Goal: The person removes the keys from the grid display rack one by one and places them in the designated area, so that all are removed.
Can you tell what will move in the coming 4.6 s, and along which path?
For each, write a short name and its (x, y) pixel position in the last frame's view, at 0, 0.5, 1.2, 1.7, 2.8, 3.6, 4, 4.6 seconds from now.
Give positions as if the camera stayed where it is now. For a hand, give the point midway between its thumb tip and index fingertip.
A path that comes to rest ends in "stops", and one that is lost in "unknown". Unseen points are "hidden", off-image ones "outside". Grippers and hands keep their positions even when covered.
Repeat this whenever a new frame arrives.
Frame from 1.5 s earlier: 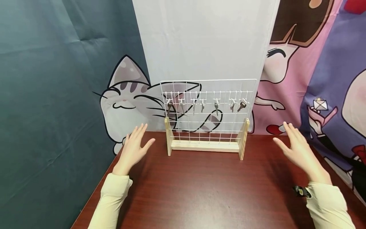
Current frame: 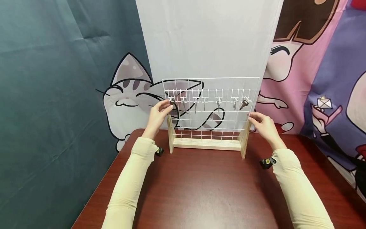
silver key with rounded head: (173, 105) (173, 106) (174, 106) (172, 108) (175, 121) (210, 152) (226, 167) (238, 174)
left hand: (170, 103) (171, 103) (173, 101) (171, 102) (176, 116) (208, 149) (225, 164) (237, 171)

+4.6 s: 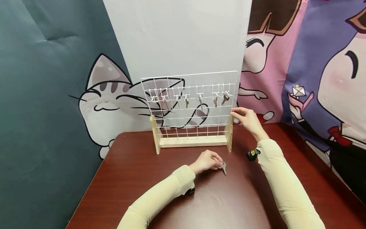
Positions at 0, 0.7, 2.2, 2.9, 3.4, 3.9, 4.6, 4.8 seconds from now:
silver key with rounded head: (224, 168) (227, 172) stops
left hand: (223, 166) (225, 169) (224, 172) (227, 174) (220, 168) (188, 156) (164, 130) (161, 122)

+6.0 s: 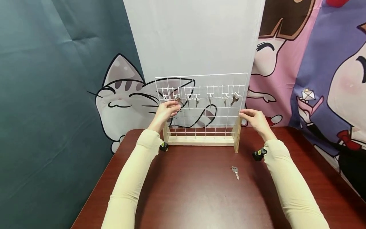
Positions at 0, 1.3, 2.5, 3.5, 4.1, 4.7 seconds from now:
silver key with squarish head: (179, 102) (176, 104) (192, 124) (212, 150) (220, 166) (224, 170)
left hand: (179, 104) (178, 101) (192, 122) (211, 149) (222, 162) (224, 168)

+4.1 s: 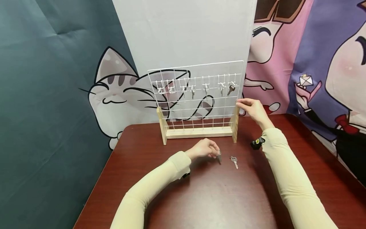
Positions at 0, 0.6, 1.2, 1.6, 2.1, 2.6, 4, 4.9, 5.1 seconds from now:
silver key with squarish head: (218, 158) (223, 162) stops
left hand: (221, 154) (223, 160) (223, 160) (222, 159) (222, 162) (225, 162) (183, 98) (185, 93) (185, 93)

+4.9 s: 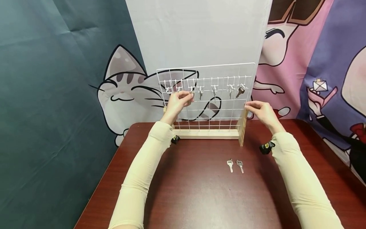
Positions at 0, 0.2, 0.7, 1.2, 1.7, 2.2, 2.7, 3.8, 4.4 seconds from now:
silver key with slotted head: (192, 96) (192, 96) (193, 98) (192, 101) (199, 113) (205, 126) (213, 141) (221, 163) (223, 164)
left hand: (193, 94) (193, 94) (193, 95) (191, 97) (197, 109) (205, 123) (211, 140) (220, 160) (221, 162)

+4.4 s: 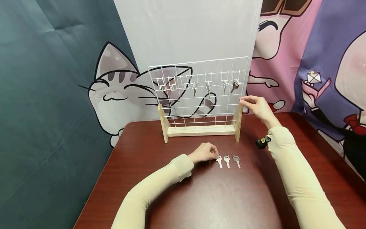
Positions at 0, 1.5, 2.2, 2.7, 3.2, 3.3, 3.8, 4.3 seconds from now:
left hand: (217, 159) (220, 159) (218, 159) (213, 155) (199, 149) (197, 147) (191, 127) (192, 109)

